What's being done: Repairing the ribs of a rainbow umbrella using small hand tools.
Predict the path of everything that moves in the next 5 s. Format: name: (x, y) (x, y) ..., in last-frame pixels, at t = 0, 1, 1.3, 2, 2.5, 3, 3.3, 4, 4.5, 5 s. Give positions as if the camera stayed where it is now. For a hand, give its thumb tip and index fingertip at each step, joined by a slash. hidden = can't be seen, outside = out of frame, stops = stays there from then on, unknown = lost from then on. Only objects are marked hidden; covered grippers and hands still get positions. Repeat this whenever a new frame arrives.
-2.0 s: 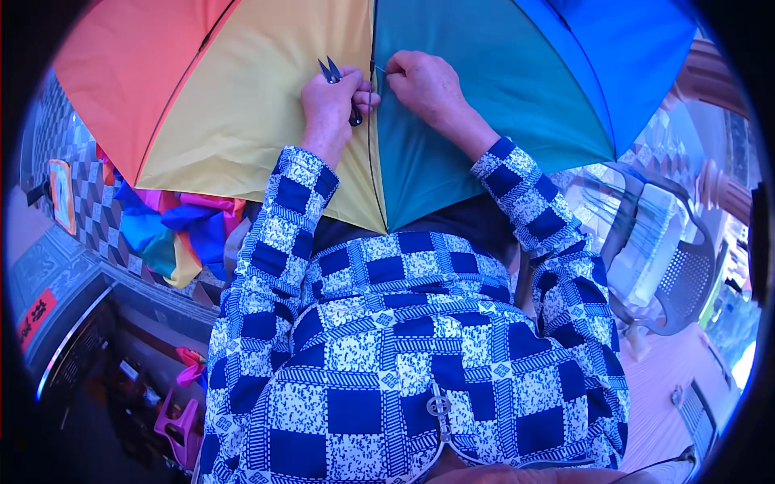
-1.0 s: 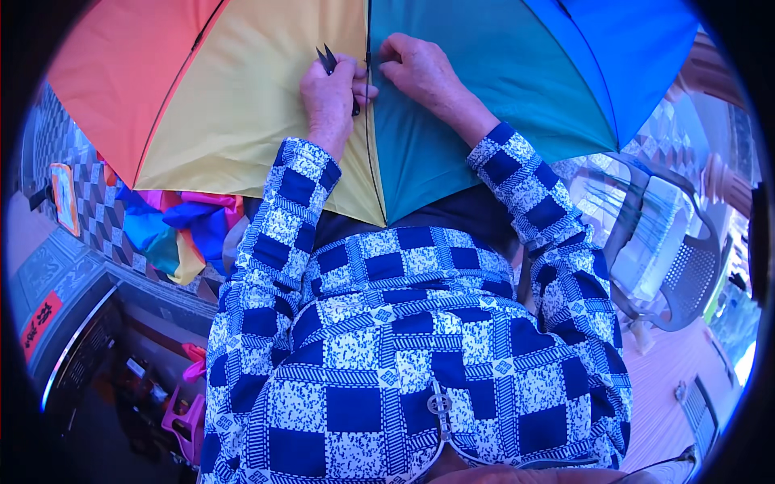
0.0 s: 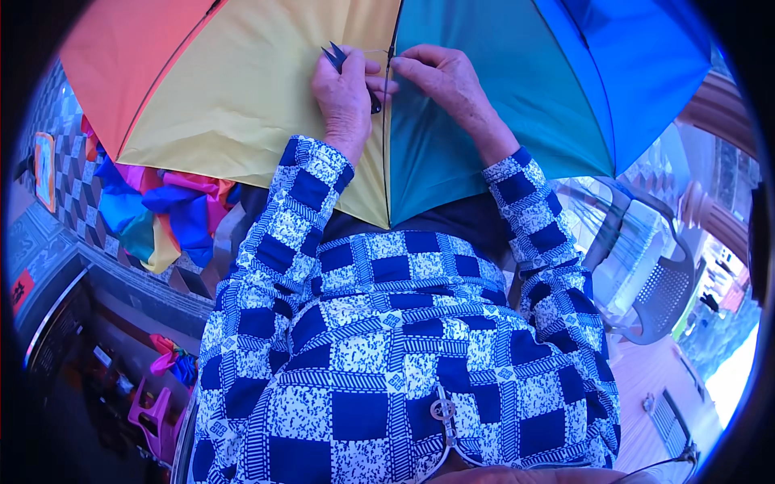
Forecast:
rainbow umbrella: (390, 58) (396, 67) stops
black thread snips: (350, 73) (364, 68) (367, 68) (366, 68) (364, 73) stops
sewing needle with thread: (378, 51) (392, 60) (393, 61) (393, 63) (390, 62) (394, 60) (398, 60) (403, 75) (412, 65) (409, 66)
left hand: (357, 52)/(358, 54) (376, 54)/(379, 58) (382, 56)/(383, 60) (388, 60)/(389, 62) (374, 60)/(373, 62) (379, 59)/(379, 62) (385, 60)/(384, 62) (392, 65)/(392, 68) stops
right hand: (399, 67)/(404, 68) (401, 71)/(399, 79) (402, 73)/(399, 78) (399, 80)/(403, 83) (393, 78)/(398, 78) (410, 77)/(402, 76) (409, 80)/(405, 75) (419, 86)/(419, 85) (432, 81)/(432, 79) (435, 75)/(430, 71)

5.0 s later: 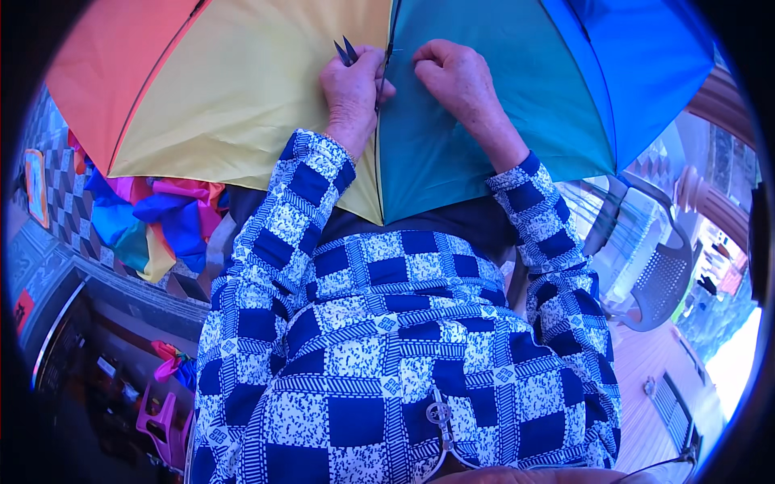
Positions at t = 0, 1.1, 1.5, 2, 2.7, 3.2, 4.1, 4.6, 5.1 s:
rainbow umbrella: (387, 58) (390, 63) (391, 64) (380, 61) (376, 48) (368, 51) (397, 64) (392, 62) (388, 63)
black thread snips: (355, 64) (359, 67) (358, 68) (348, 71) (353, 60) (353, 62) (369, 70) (363, 66) (359, 65)
sewing needle with thread: (397, 51) (397, 47) (398, 46) (431, 50) (465, 5) (477, 9) (407, 60) (395, 56) (389, 67)
left hand: (382, 51)/(380, 54) (383, 54)/(384, 59) (382, 55)/(383, 60) (373, 54)/(374, 58) (381, 53)/(368, 60) (373, 62)/(353, 62) (392, 63)/(386, 74) (385, 55)/(383, 65) (381, 56)/(380, 67)
right hand: (424, 59)/(419, 55) (410, 47)/(412, 32) (411, 44)/(418, 39) (448, 50)/(446, 45) (473, 6)/(473, 9) (475, 24)/(469, 29) (420, 61)/(416, 58) (413, 59)/(406, 56) (400, 63)/(399, 59)

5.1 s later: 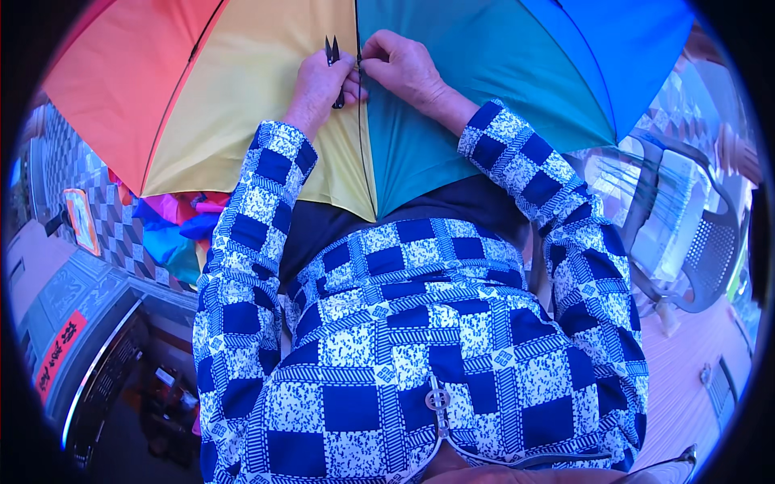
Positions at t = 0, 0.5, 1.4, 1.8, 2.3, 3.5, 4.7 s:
rainbow umbrella: (360, 60) (355, 60) (350, 60) (346, 61) (353, 66) (368, 68) outside
black thread snips: (334, 69) (343, 60) (353, 59) (340, 62) (327, 56) (353, 67) (265, 93)
left hand: (351, 56)/(354, 66) (346, 59)/(341, 63) (350, 65)/(351, 56) (347, 63)/(347, 52) (351, 50)/(344, 50) (361, 75)/(356, 73) (277, 90)/(263, 89)
right hand: (368, 57)/(368, 55) (401, 22)/(404, 25) (438, 0)/(443, 0) outside outside/(420, 10) (421, 6)/(431, 14) (538, 174)/(536, 167)

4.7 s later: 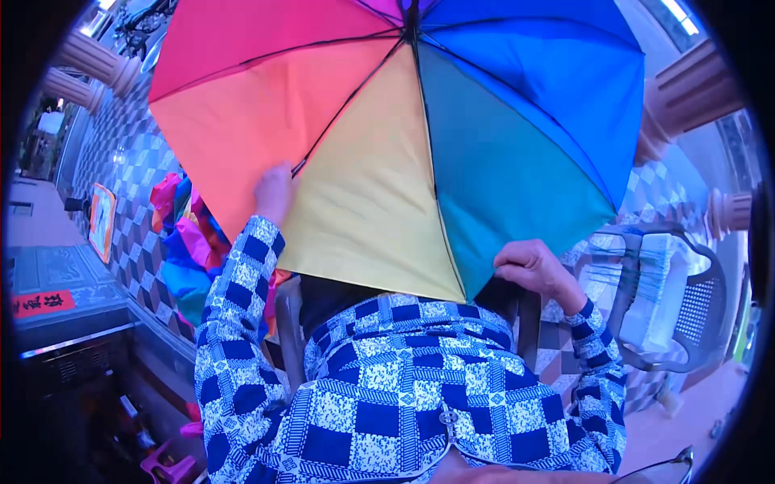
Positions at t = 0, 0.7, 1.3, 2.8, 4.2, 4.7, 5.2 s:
rainbow umbrella: (406, 91) (401, 176) stops
black thread snips: (288, 179) (351, 153) (391, 165) (390, 150) (378, 156) stops
sewing needle with thread: hidden hidden (426, 144) (413, 140) (462, 93) (415, 143) (410, 143)
left hand: (298, 178)/(287, 175) (372, 150)/(372, 156) (401, 148)/(406, 153) (405, 137)/(403, 140) (389, 143)/(390, 148) stops
right hand: (501, 273)/(500, 267) (491, 144)/(485, 143) (437, 148)/(434, 143) (451, 135)/(450, 129) (471, 99)/(465, 102) (427, 140)/(423, 137) (420, 140)/(418, 136)

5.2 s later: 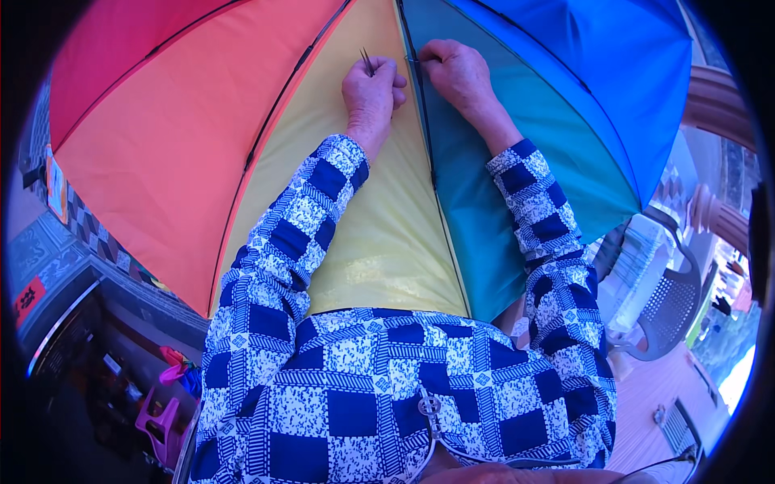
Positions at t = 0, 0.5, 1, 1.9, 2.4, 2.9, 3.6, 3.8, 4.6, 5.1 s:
rainbow umbrella: (394, 103) (413, 105) (384, 107) stops
black thread snips: (372, 71) (399, 61) (354, 69) (346, 66) (346, 65) (353, 54) stops
sewing needle with thread: (413, 62) (429, 61) (387, 56) (381, 53) (380, 51) (390, 48) (395, 50) (394, 50) (392, 45) (397, 51)
left hand: (392, 61)/(391, 65) (421, 61)/(418, 62) (374, 56)/(373, 61) (367, 52)/(367, 57) (367, 51)/(367, 56) (381, 46)/(377, 52) stops
right hand: (427, 61)/(425, 55) (438, 61)/(431, 56) (431, 53)/(431, 43) (413, 56)/(411, 45) (412, 55)/(410, 43) (414, 43)/(414, 31) (405, 47)/(402, 34) (409, 52)/(408, 37) (402, 41)/(402, 37) (409, 46)/(407, 38)

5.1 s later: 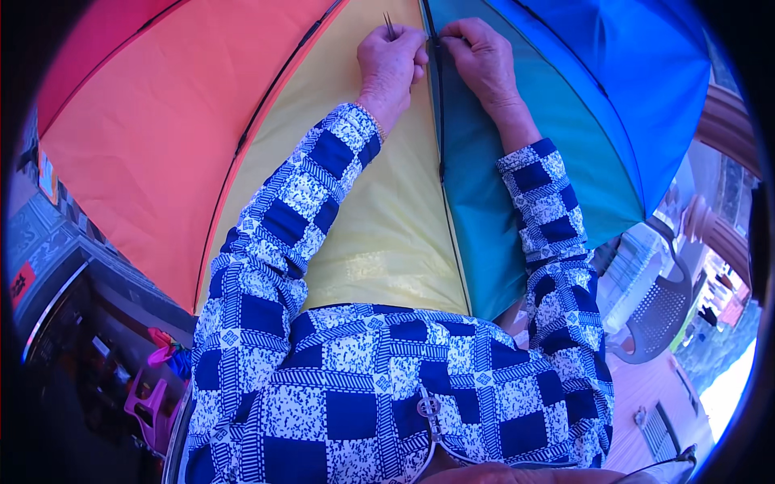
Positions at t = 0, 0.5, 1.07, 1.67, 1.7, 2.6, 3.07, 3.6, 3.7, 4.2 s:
rainbow umbrella: (406, 97) (406, 97) (406, 97) (399, 95) (399, 95) (404, 95) (411, 95) (433, 97) stops
black thread snips: (392, 38) (390, 38) (378, 40) (400, 41) (402, 40) (409, 38) (412, 38) (413, 33) (409, 33) (398, 32)
sewing needle with thread: (435, 39) (431, 38) (489, 19) hidden hidden hidden hidden (460, 31) (453, 35) (443, 40)
left hand: (420, 33)/(416, 37) (417, 33)/(415, 38) (409, 34)/(404, 40) (425, 47)/(402, 38) (426, 47)/(403, 37) (429, 48)/(410, 40) (434, 45)/(421, 52) (444, 45)/(436, 47) (441, 43)/(434, 45) (432, 32)/(425, 36)
right hand: (446, 37)/(445, 28) (445, 40)/(442, 31) (501, 30)/(496, 28) outside/(475, 2) outside/(477, 2) (486, 1)/(486, 3) outside (480, 33)/(476, 30) (470, 35)/(467, 33) (458, 39)/(454, 36)

